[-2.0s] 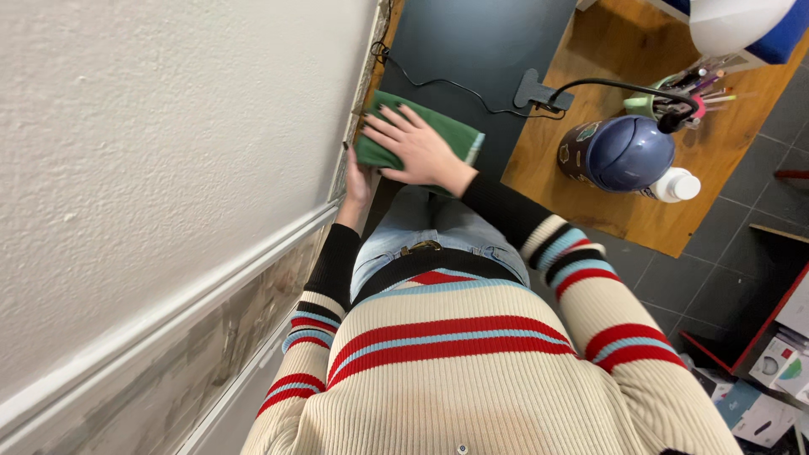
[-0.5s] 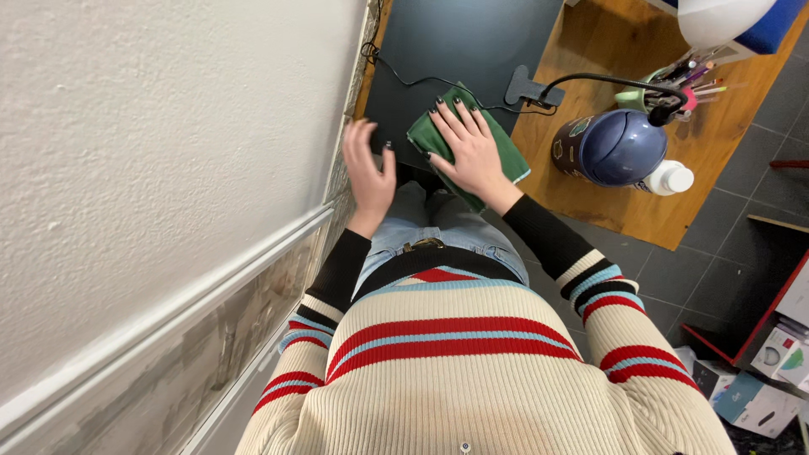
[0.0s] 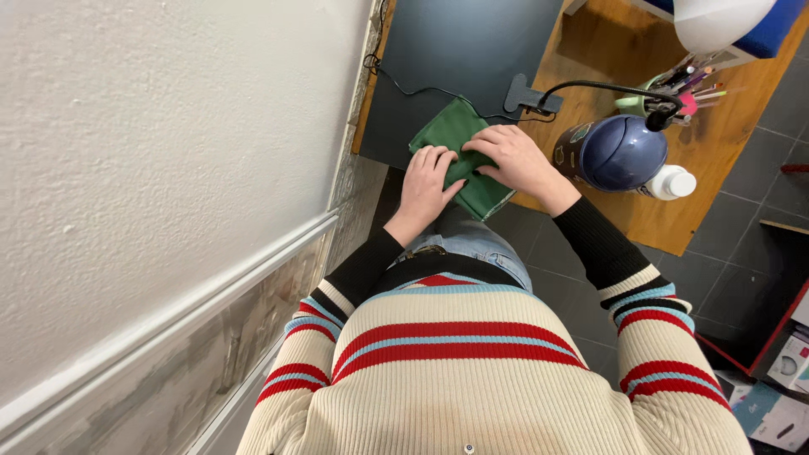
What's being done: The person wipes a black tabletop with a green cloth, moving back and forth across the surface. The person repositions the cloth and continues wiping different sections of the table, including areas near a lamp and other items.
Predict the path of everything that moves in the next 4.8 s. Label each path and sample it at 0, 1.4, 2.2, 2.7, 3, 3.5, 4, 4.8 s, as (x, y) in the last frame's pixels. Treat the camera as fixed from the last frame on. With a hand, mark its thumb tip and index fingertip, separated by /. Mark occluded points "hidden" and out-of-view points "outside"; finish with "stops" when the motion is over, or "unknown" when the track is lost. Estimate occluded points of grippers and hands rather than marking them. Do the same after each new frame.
green cloth: (463, 159) (454, 56) (489, 47) (425, 39) (498, 21) (459, 58) (448, 31) outside
left hand: (462, 181)/(454, 158) (403, 103)/(391, 85) (375, 110)/(372, 84) (376, 110)/(373, 85) (376, 110)/(373, 87) (375, 108)/(371, 85) (386, 102)/(381, 75) outside
right hand: (480, 173)/(468, 148) (476, 33)/(477, 12) (444, 71)/(448, 26) (389, 73)/(390, 24) (450, 41)/outside (419, 92)/(418, 49) (429, 67)/(429, 31) (476, 130)/(496, 94)

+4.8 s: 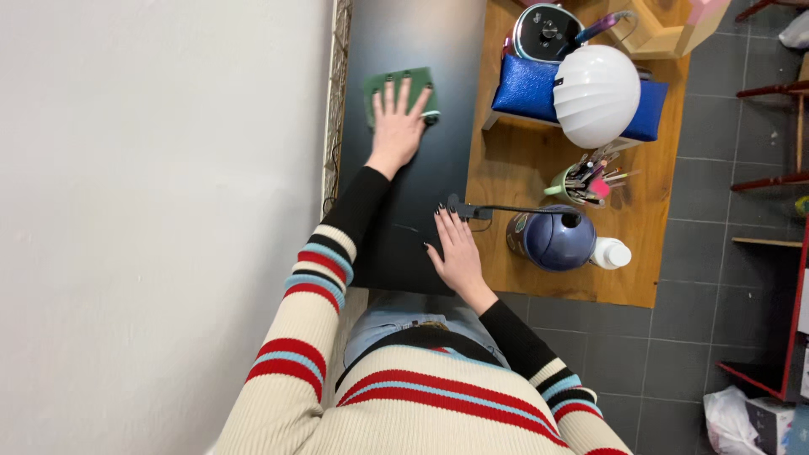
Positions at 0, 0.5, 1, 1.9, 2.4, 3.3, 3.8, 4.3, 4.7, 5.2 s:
green cloth: (399, 99) (383, 125) (451, 86) (407, 101) (444, 75) (409, 179) (441, 188) (433, 205) (414, 222) (382, 224)
left hand: (425, 115)/(424, 83) (407, 144)/(416, 119) (467, 105)/(481, 83) (435, 121)/(441, 91) (461, 95)/(471, 69) (383, 203)/(393, 182) (363, 227)/(354, 204) (361, 231)/(354, 207) (357, 224)/(330, 199) (327, 226)/(337, 201)
right hand: (428, 245)/(437, 214) (428, 245)/(436, 215) (429, 243)/(437, 213) (431, 241)/(438, 208) (431, 243)/(437, 212) (406, 207)/(406, 169) (450, 204)/(442, 184) (452, 223)/(442, 206) (445, 237)/(432, 219) (401, 232)/(383, 222)

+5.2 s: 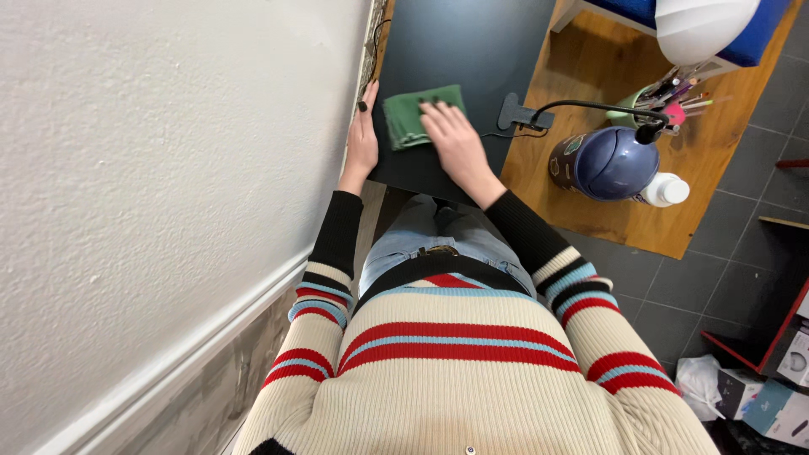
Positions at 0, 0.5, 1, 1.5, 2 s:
green cloth: (423, 116) (474, 156) (452, 182) (506, 206) (527, 178)
left hand: (364, 104)/(377, 81) (380, 111)/(372, 83) (385, 114)/(389, 88) (389, 119)/(390, 91) (511, 193)/(526, 189)
right hand: (442, 129)/(425, 113) (484, 162)/(473, 153) (454, 210)/(436, 183) (515, 222)/(494, 205) (514, 197)/(511, 174)

